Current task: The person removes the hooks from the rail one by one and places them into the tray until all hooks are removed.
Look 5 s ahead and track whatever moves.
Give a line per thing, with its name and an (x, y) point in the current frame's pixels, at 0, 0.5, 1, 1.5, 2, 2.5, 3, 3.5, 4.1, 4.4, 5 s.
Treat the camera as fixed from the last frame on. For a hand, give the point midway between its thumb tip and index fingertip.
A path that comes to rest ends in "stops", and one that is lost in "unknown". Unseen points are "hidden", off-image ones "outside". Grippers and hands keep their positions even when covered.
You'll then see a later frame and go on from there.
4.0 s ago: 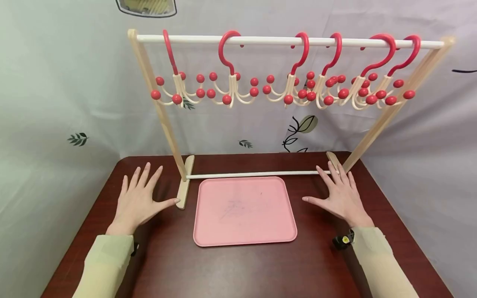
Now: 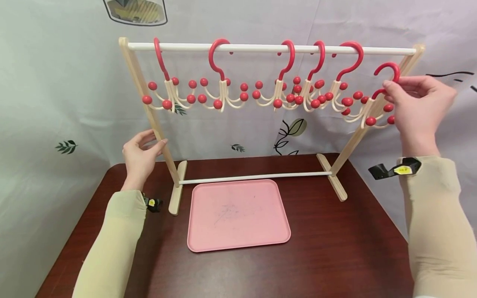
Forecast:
red and cream multi-prong hook: (370, 104) (354, 128) (328, 155) (294, 179) (255, 198) (225, 200) (214, 195) stops
right hand: (390, 77) (371, 108) (342, 139) (303, 167) (259, 186) (226, 190) (213, 185) (212, 185) (220, 177) (237, 173) (273, 155)

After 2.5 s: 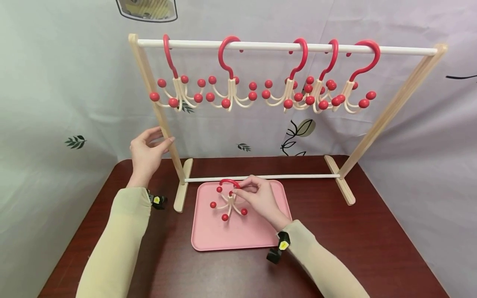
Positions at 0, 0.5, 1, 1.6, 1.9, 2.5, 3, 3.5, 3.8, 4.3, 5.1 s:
red and cream multi-prong hook: (230, 200) (219, 195) stops
right hand: (232, 190) (218, 184) (218, 184) (226, 177) (243, 173) (281, 157) (324, 121) (374, 69) (381, 60) (373, 56) (382, 53)

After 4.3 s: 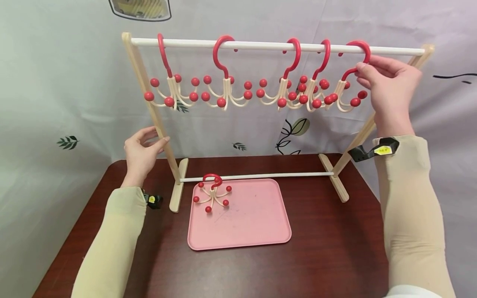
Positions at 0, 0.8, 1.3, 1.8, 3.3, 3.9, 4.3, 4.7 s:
red and cream multi-prong hook: (340, 87) (348, 84) (366, 79) (371, 87) (292, 158) (254, 180) (245, 188) (240, 189)
right hand: (364, 56) (373, 53) (402, 47) (406, 60) (304, 146) (259, 171) (247, 179) (243, 180)

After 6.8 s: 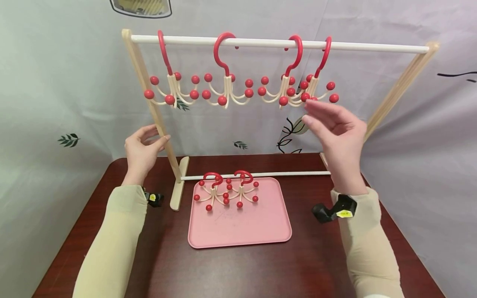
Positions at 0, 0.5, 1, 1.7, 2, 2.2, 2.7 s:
red and cream multi-prong hook: (314, 84) (314, 84) (313, 84) (314, 83) (317, 82) (325, 79) (346, 77)
right hand: (307, 109) (324, 72) (322, 56) (326, 55) (331, 53) (342, 49) (372, 46)

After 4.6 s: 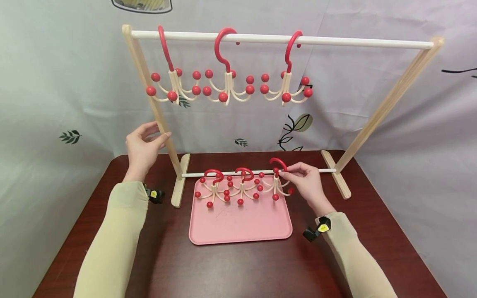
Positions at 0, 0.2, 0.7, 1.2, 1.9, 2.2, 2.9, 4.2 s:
red and cream multi-prong hook: (276, 181) (273, 181) (266, 185) stops
red and cream multi-prong hook: (287, 79) (287, 79) (287, 79) (287, 79) (287, 79) (287, 79) (287, 81) (303, 71)
right hand: (281, 172) (278, 173) (272, 177) (271, 175) (304, 110) (307, 78) (285, 47) (315, 36)

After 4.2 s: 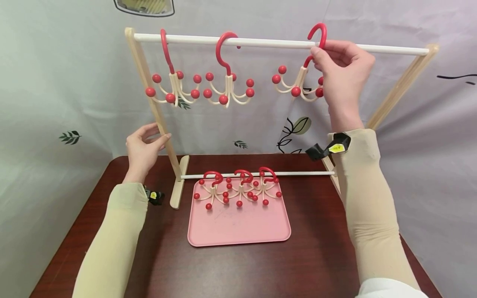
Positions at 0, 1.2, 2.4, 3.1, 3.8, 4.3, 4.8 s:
red and cream multi-prong hook: (302, 75) (275, 127) (221, 201) (209, 221) (208, 219) stops
right hand: (314, 42) (286, 106) (223, 191) (208, 215) (208, 211) (220, 177) (240, 121)

